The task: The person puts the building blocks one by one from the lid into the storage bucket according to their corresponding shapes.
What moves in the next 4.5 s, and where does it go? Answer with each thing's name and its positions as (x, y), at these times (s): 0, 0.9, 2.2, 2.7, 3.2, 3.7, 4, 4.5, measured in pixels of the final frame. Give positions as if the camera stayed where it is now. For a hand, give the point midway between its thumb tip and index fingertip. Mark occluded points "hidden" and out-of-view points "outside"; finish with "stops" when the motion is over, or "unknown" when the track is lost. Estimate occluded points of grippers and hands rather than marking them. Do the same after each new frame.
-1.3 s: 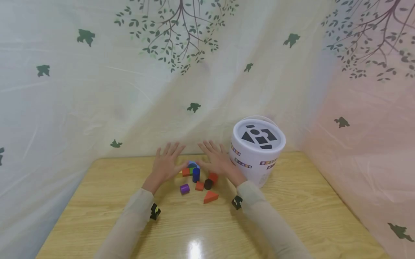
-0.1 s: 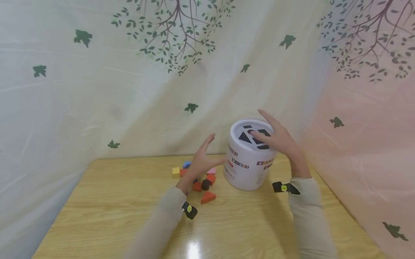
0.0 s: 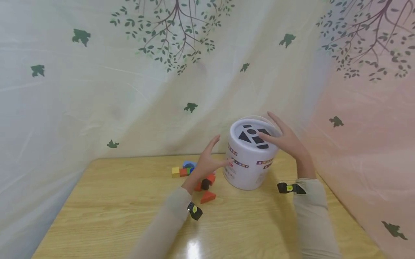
white shape-sorter bucket: (250, 154) (246, 156) (239, 158) stops
left hand: (226, 146) (231, 144) (212, 182) (210, 197) (209, 197) (208, 200) (211, 201) (211, 201)
right hand: (264, 123) (266, 140) (256, 143) stops

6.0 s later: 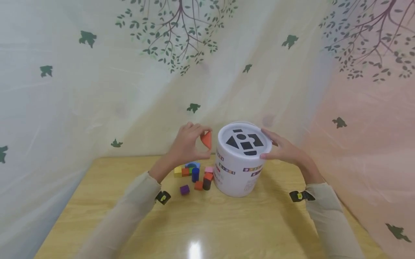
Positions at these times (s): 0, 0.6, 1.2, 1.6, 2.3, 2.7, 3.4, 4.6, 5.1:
red triangular block: (207, 140) (226, 132) (229, 136) (231, 137) (230, 139) (230, 140) hidden hidden hidden
left hand: (213, 142) (232, 132) (233, 135) (235, 136) (236, 139) (236, 141) (235, 138) (199, 167) (197, 173)

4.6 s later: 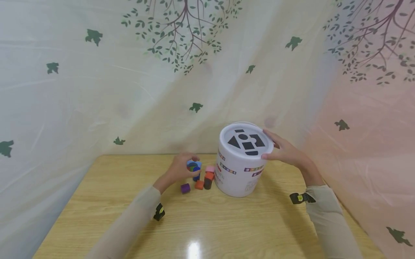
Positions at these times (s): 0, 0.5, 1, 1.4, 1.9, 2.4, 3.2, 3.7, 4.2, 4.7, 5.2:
blue cylinder block: (196, 174) (196, 174) (196, 173) (196, 172) (196, 169) (196, 152) (216, 125) (235, 121) (243, 126) (245, 128) (245, 129)
left hand: (200, 166) (198, 172) (197, 173) (198, 173) (197, 169) (197, 152) (216, 124) (233, 120) (241, 124) (243, 126) (244, 128)

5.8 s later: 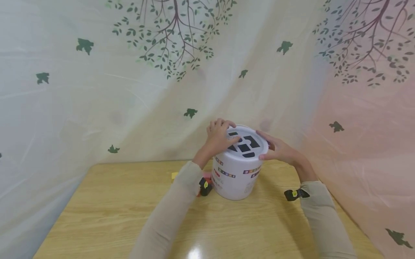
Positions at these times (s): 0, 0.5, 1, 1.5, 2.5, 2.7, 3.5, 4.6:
dark brown cylinder block: (204, 190) (204, 190) (204, 190) (204, 190) (204, 190) (204, 190) (202, 190) (200, 177)
left hand: (238, 132) (220, 135) (201, 147) (196, 165) (204, 188) (205, 189) (203, 191) (202, 178)

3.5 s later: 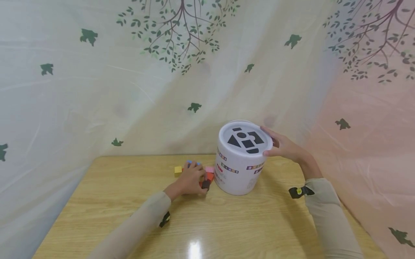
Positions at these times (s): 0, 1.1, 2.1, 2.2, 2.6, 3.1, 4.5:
dark brown cylinder block: (206, 185) (203, 172) (220, 131) (224, 130) (236, 130) (240, 132) hidden
left hand: (206, 185) (205, 173) (220, 131) (224, 131) (235, 130) (240, 130) (242, 127)

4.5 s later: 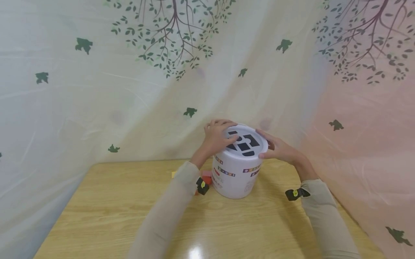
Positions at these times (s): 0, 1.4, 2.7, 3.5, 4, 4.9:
yellow cube block: (174, 174) (174, 174) (175, 175) (183, 146) (215, 133) (241, 139)
left hand: (237, 130) (177, 171) (174, 176) (181, 148) (212, 134) (239, 139)

